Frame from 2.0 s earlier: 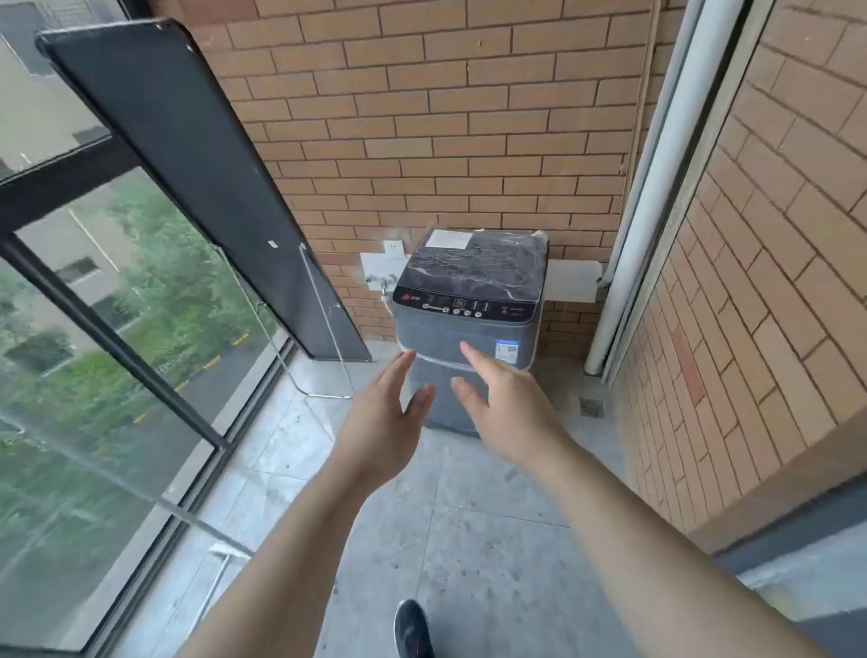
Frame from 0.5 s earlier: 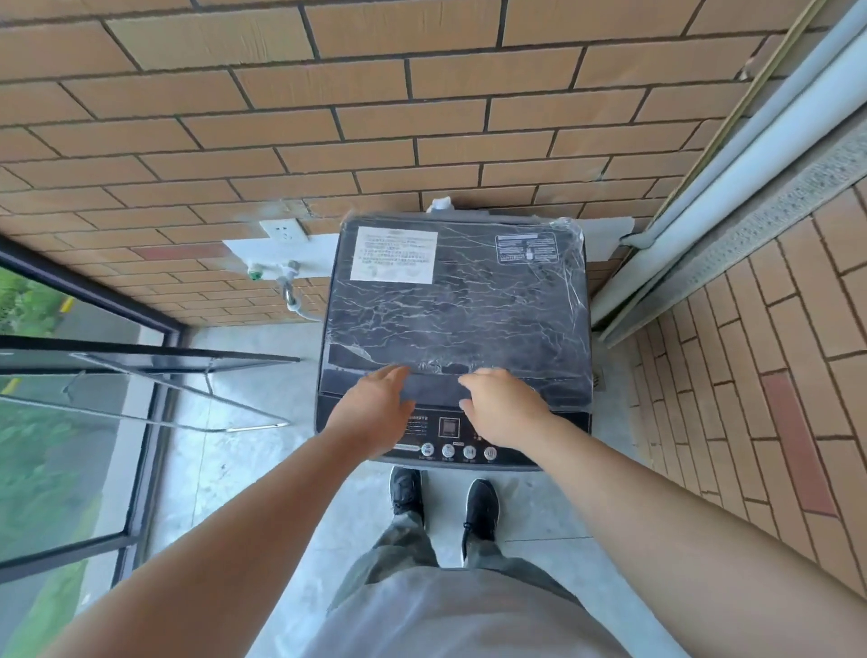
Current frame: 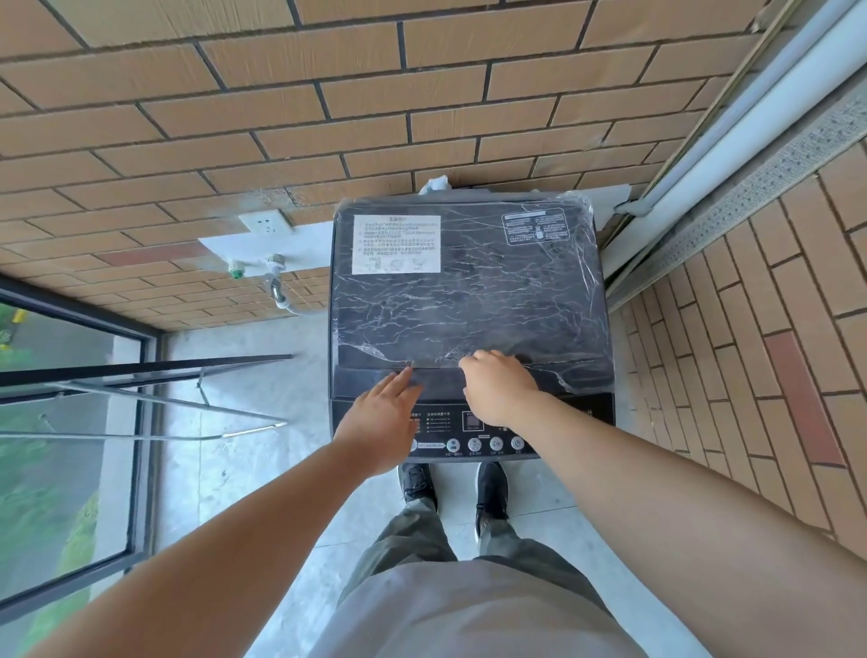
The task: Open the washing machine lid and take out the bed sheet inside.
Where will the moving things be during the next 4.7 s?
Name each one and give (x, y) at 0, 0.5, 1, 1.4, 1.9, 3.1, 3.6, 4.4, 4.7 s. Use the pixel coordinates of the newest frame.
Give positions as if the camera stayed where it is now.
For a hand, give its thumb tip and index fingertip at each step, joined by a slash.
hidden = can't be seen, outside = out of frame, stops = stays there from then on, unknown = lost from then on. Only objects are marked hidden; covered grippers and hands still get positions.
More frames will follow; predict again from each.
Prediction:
dark translucent washing machine lid: (467, 298) (477, 291) (479, 232) (478, 152) (473, 105) (469, 117) stops
white floral bed sheet: hidden hidden (464, 338) (464, 338) (464, 338) (464, 338) (457, 336) (503, 254) (536, 252)
left hand: (415, 413)/(421, 376) (388, 368)/(398, 380) (359, 233)/(367, 229) (356, 86)/(365, 90) (356, 5)/(364, 3) (433, 369)/(440, 359) (445, 385)/(434, 366) (480, 229)/(480, 222) (494, 105)/(538, 54)
right hand: (474, 387)/(468, 370) (465, 376)/(472, 339) (585, 260)/(578, 228) (612, 103)/(586, 135) (608, 13)/(598, 8) (520, 347)/(498, 322) (488, 325)/(494, 334) (573, 130)/(574, 151) (506, 354)/(519, 280)

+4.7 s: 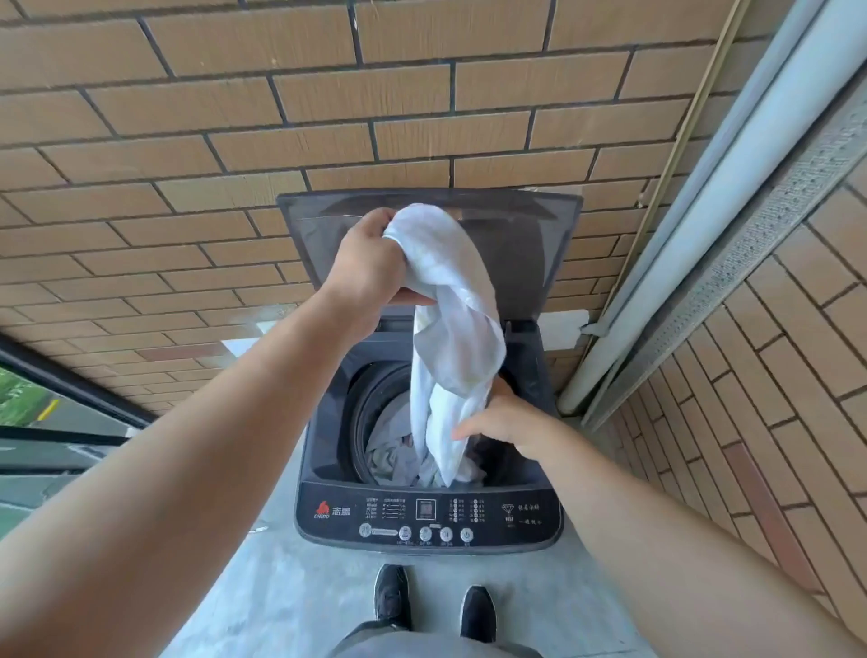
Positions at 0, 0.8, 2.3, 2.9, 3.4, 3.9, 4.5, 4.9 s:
white floral bed sheet: (447, 346) (413, 312) (426, 321) (393, 305) (367, 346) (452, 296) (517, 432) (489, 443)
left hand: (396, 253)/(424, 227) (437, 331)/(421, 353) (357, 287)/(353, 317) (282, 206)/(292, 192) (285, 132)/(286, 115) (119, 45)/(264, 194) (286, 126)/(228, 128) outside/(178, 75)
right hand: (438, 432)/(462, 375) (414, 166)/(407, 153) (524, 100)/(502, 81) (430, 153)/(429, 158) (426, 426)/(443, 376) outside (519, 245)/(560, 56) (511, 295)/(524, 313)

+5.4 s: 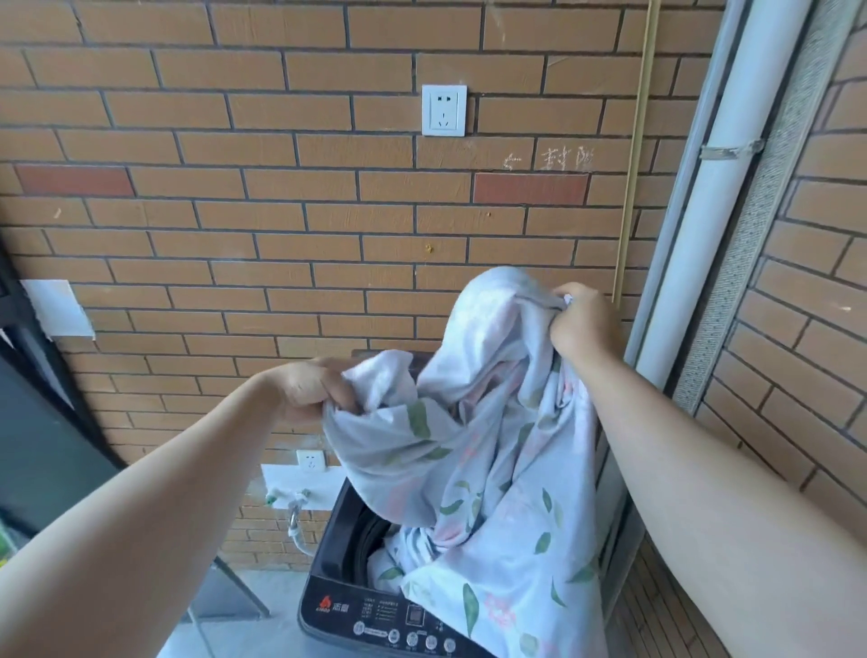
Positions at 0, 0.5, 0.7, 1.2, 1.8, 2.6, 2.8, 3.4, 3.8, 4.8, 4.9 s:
white floral bed sheet: (488, 468) (489, 534) (492, 537) (497, 517) (460, 480) (462, 505) (442, 477) (419, 495) (423, 482) stops
left hand: (352, 416)/(388, 397) (384, 460)/(389, 444) (442, 499)/(434, 450) (427, 585)/(420, 558) (359, 376)/(366, 368) (439, 429)/(434, 433) (353, 409)/(356, 419) (380, 350)/(409, 327) (396, 362)/(391, 359) (399, 411)/(385, 394) (403, 419)/(391, 399)
right hand: (572, 319)/(551, 316) (509, 390)/(508, 370) (506, 357)/(501, 354) (535, 313)/(547, 304) (575, 276)/(585, 280) (482, 305)/(477, 297) (577, 272)/(569, 272) (411, 402)/(423, 355) (473, 331)/(474, 331) (489, 310)/(492, 313) (497, 311)/(490, 312)

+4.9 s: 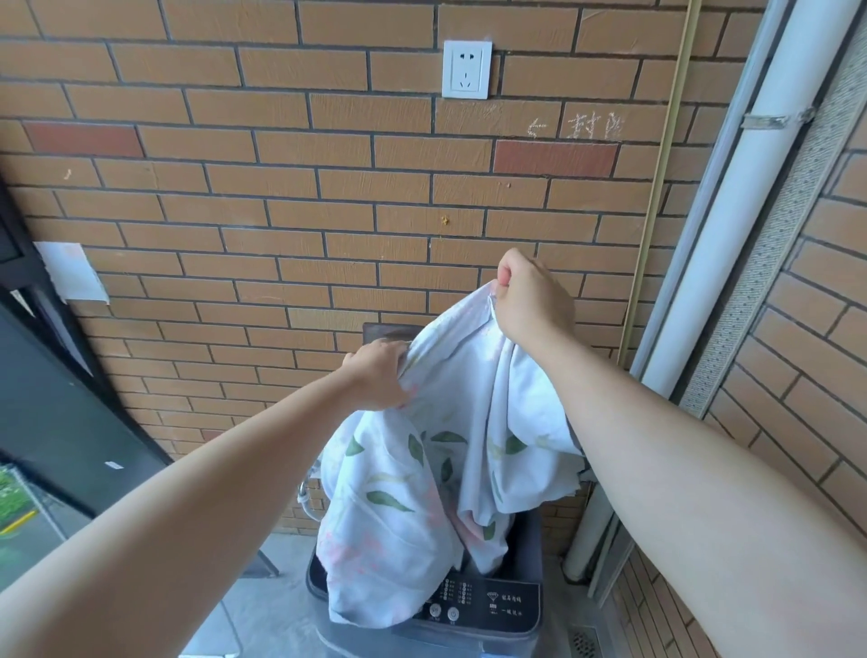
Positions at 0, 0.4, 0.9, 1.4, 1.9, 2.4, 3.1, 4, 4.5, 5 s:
white floral bed sheet: (436, 459) (432, 460) (427, 465) (437, 484) (445, 484) (467, 477) (466, 461) (471, 466) (475, 437) (481, 502)
left hand: (414, 393)/(402, 373) (375, 387)/(368, 400) (408, 318)/(399, 334) (427, 316)/(416, 337) (409, 358)/(414, 321) (402, 429)/(423, 425) (377, 387)/(361, 385) (389, 402)/(416, 379) (294, 247)/(313, 231) (345, 342)/(314, 342)
right hand: (516, 285)/(509, 285) (528, 307)/(512, 298) (429, 393)/(450, 402) (416, 450)/(447, 466) (410, 401)/(418, 426) (454, 378)/(461, 383) (502, 354)/(494, 370) (527, 358)/(516, 365) (620, 382)/(625, 383) (654, 426)/(649, 424)

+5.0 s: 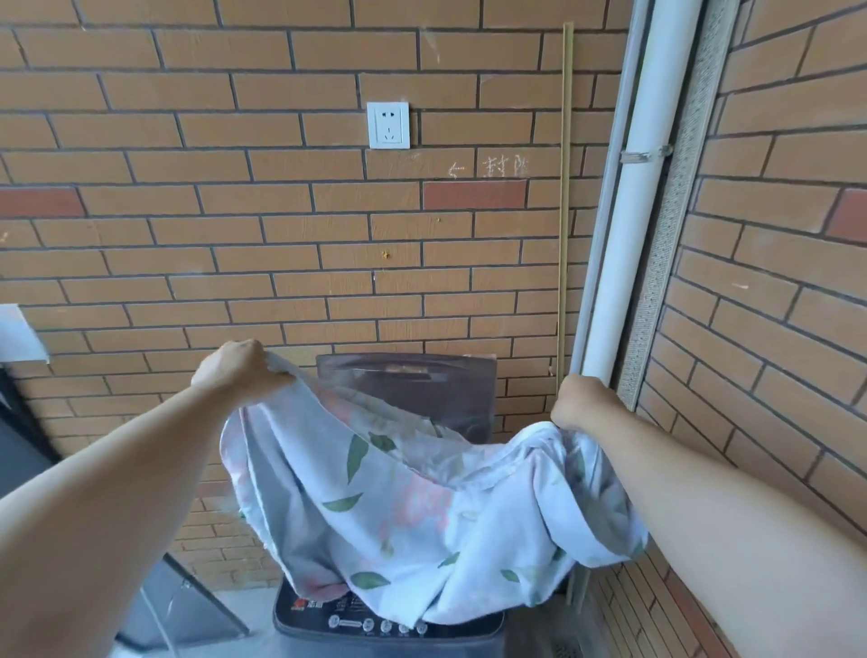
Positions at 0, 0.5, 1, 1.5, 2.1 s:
white floral bed sheet: (427, 502) (428, 521) (387, 527) (382, 533) (371, 534)
left hand: (291, 370)/(262, 373) (220, 384)/(228, 400) (227, 353)/(226, 364) (222, 375)/(221, 379) (217, 386)/(213, 390)
right hand: (570, 415)/(566, 413) (544, 402)/(555, 411) (485, 448)/(479, 453) (495, 547)/(466, 543) (468, 541)/(468, 544)

